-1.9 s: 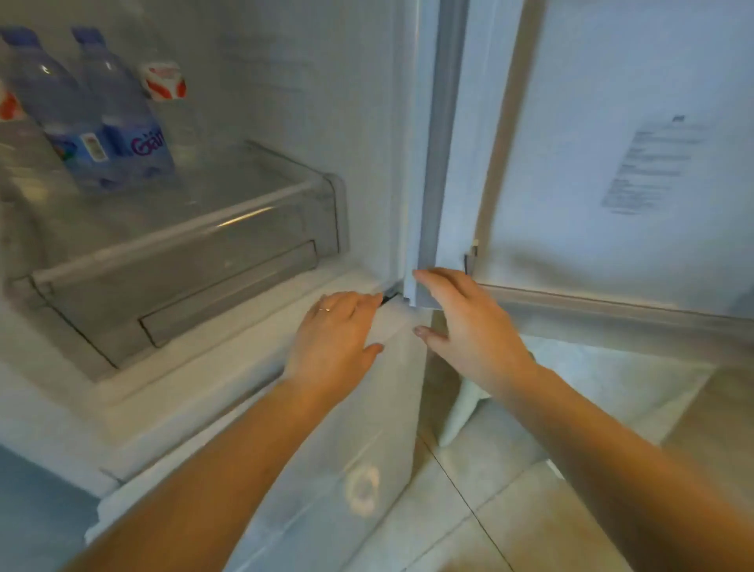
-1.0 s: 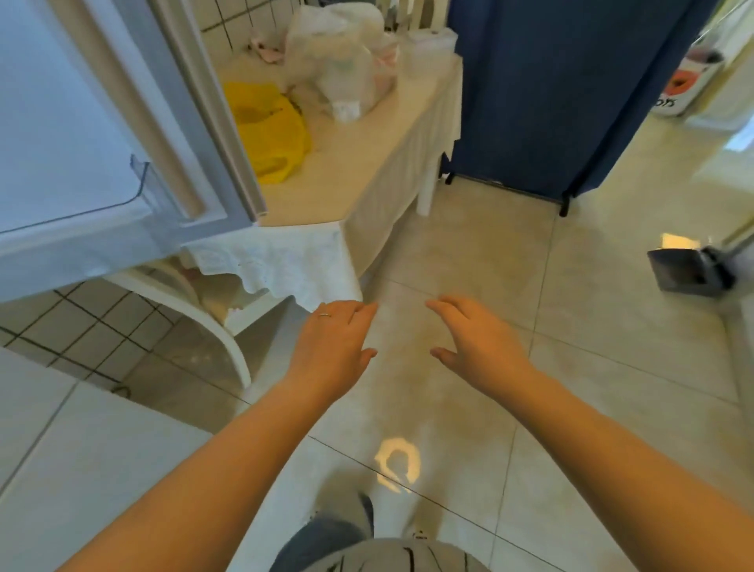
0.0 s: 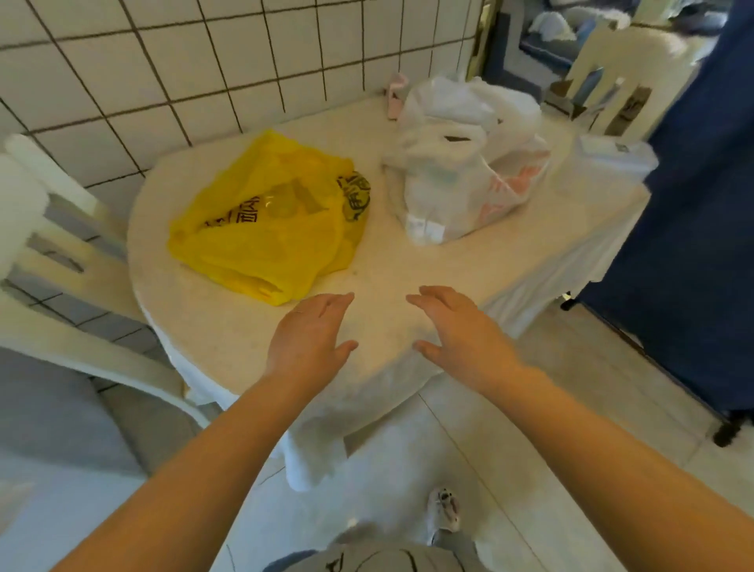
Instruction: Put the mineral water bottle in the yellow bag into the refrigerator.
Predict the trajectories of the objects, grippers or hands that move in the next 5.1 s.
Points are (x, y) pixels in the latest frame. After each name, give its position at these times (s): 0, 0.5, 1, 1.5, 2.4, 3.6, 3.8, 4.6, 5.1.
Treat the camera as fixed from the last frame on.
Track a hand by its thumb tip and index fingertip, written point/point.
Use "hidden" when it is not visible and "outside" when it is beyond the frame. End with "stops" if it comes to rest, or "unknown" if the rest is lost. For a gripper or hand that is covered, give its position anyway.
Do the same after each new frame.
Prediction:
yellow plastic bag: (273, 218) (273, 218) (273, 218) (290, 230) (300, 238) (295, 233) (294, 234) (292, 246) (288, 237)
clear water bottle with red and white label: hidden hidden hidden hidden (278, 201) (278, 201) (278, 201) (278, 201) (280, 184)
left hand: (361, 334)/(351, 282) (335, 272)/(306, 235) (300, 247)/(275, 210) (294, 192)/(278, 190) (280, 144)/(263, 132) (269, 134)/(264, 134) (270, 135)/(265, 133) (265, 135)/(267, 134) (289, 166)/(271, 149)
right hand: (412, 337)/(406, 287) (379, 236)/(356, 202) (343, 227)/(317, 202) (309, 189)/(285, 179) (297, 153)/(272, 131) (284, 135)/(276, 138) (281, 135)/(271, 136) (304, 154)/(296, 158) (289, 140)/(290, 139)

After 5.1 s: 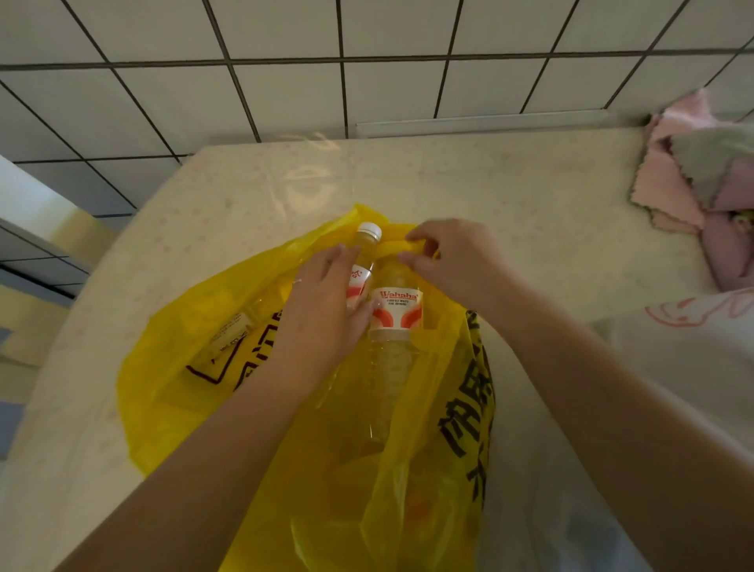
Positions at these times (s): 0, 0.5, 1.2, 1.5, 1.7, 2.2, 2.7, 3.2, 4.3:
yellow plastic bag: (324, 407) (344, 417) (344, 417) (344, 417) (344, 417) (344, 417) (344, 417) hidden hidden
clear water bottle with red and white label: (355, 289) (338, 317) (328, 379) (317, 364) (276, 383) hidden hidden hidden hidden
clear water bottle with red and white label: (392, 342) (388, 328) (386, 363) (413, 383) (415, 424) hidden hidden hidden hidden
left hand: (375, 298)/(355, 244) (350, 353)/(310, 291) (328, 406)/(285, 361) (293, 459)/(286, 392) outside/(228, 449) unknown
right hand: (398, 250)/(405, 231) (362, 337)/(409, 267) (337, 393)/(402, 305) (391, 462)/(425, 327) (367, 534)/(417, 352) unknown

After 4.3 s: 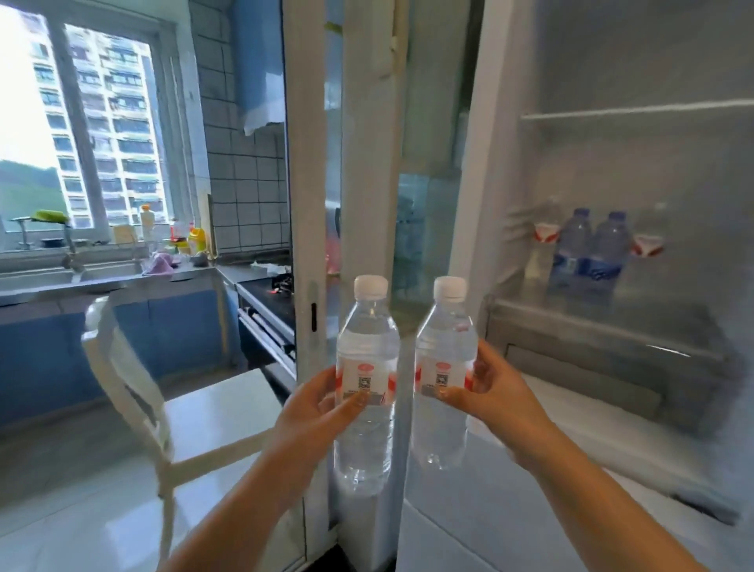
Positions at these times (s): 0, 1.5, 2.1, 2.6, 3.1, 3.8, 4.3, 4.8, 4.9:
clear water bottle with red and white label: (366, 387) (611, 255) (615, 253) (621, 253) (630, 254) (642, 255) (685, 260) (693, 260) (691, 259)
clear water bottle with red and white label: (444, 375) (655, 257) (652, 255) (674, 259) (680, 256) (682, 246) stops
left hand: (368, 395)/(368, 370) (619, 256)/(606, 248) (622, 275)/(612, 253) (627, 278)/(612, 254) (634, 277)/(619, 253) (650, 281)/(636, 255) (680, 293)/(679, 260) (687, 296)/(681, 262) (685, 297)/(682, 265)
right hand: (435, 389)/(447, 335) (648, 254)/(664, 240) (639, 264)/(658, 244) (644, 277)/(678, 257) (653, 275)/(685, 257) (656, 264)/(665, 252) (676, 275)/(698, 259) (685, 275)/(709, 255) (684, 271)/(705, 255)

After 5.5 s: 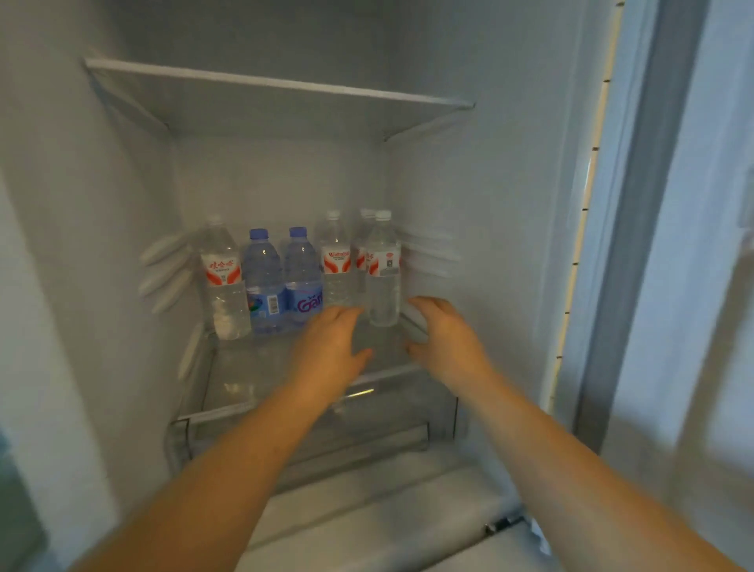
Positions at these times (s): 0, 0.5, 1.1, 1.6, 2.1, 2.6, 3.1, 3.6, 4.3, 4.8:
left hand: (370, 353)/(360, 306) outside/(532, 559) unknown
right hand: (407, 349)/(407, 302) outside unknown

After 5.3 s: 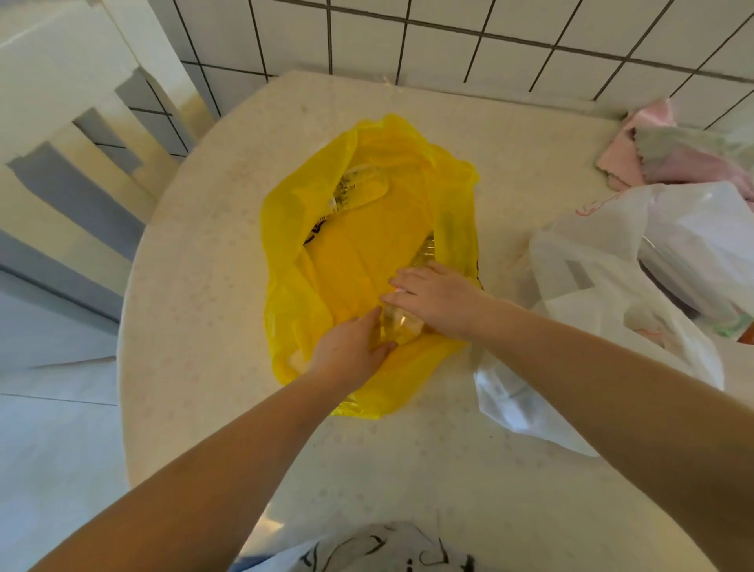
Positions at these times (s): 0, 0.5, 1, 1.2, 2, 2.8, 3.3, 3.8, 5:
yellow plastic bag: (368, 259) (361, 262) (361, 262) (361, 262) (370, 266) (384, 272) (363, 266) stops
clear water bottle with red and white label: (410, 295) (371, 227) (328, 216) (333, 215) (338, 224) (338, 224) (338, 224) (334, 218) hidden
clear water bottle with white label and black characters: (353, 192) (353, 192) (353, 192) (353, 192) (353, 192) (326, 195) (377, 177) (387, 182) hidden
left hand: (393, 339)/(378, 298) (355, 237)/(330, 194) (333, 210)/(310, 161) (340, 206)/(319, 157) (319, 203)/(310, 181) (254, 200)/(269, 194) (294, 166)/(306, 154) (349, 236)/(322, 174) unknown
right hand: (416, 305)/(387, 293) (370, 253)/(368, 192) (322, 234)/(332, 182) (325, 236)/(336, 180) (350, 204)/(325, 187) (342, 217)/(315, 174) (361, 209)/(382, 161) (361, 209)/(390, 164) unknown

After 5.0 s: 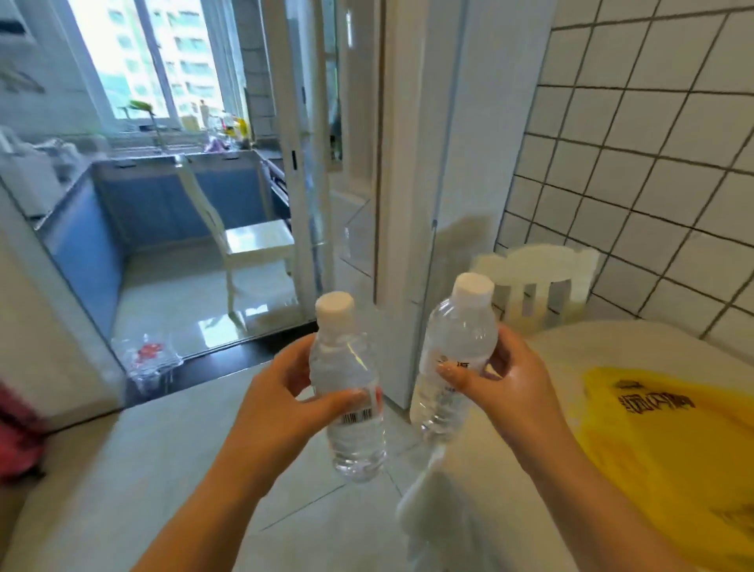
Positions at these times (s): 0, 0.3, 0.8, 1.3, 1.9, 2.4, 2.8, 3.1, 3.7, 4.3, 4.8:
clear water bottle with red and white label: (349, 389) (175, 346) (74, 237) (187, 148) (309, 118) (390, 95) (428, 106) (433, 107) (429, 101) (449, 108) (433, 100)
clear water bottle with white label and black characters: (455, 360) (252, 303) (144, 216) (236, 145) (336, 122) (403, 102) (437, 105) (444, 109) (449, 110) (457, 109) (440, 104)
left hand: (365, 397)/(341, 333) (179, 345)/(163, 296) (73, 233)/(68, 202) (192, 148)/(181, 126) (313, 121)/(317, 107) (399, 97)/(399, 78) (437, 102)/(439, 90) (443, 105)/(445, 91) (441, 119)/(436, 101) (455, 131)/(455, 109) (425, 137)/(435, 119)
right hand: (442, 376)/(458, 320) (263, 317)/(281, 274) (161, 233)/(173, 203) (240, 153)/(249, 134) (342, 131)/(351, 116) (406, 99)/(419, 89) (439, 99)/(455, 89) (446, 106)/(460, 93) (445, 134)/(465, 107) (459, 136)/(468, 108) (439, 137)/(450, 117)

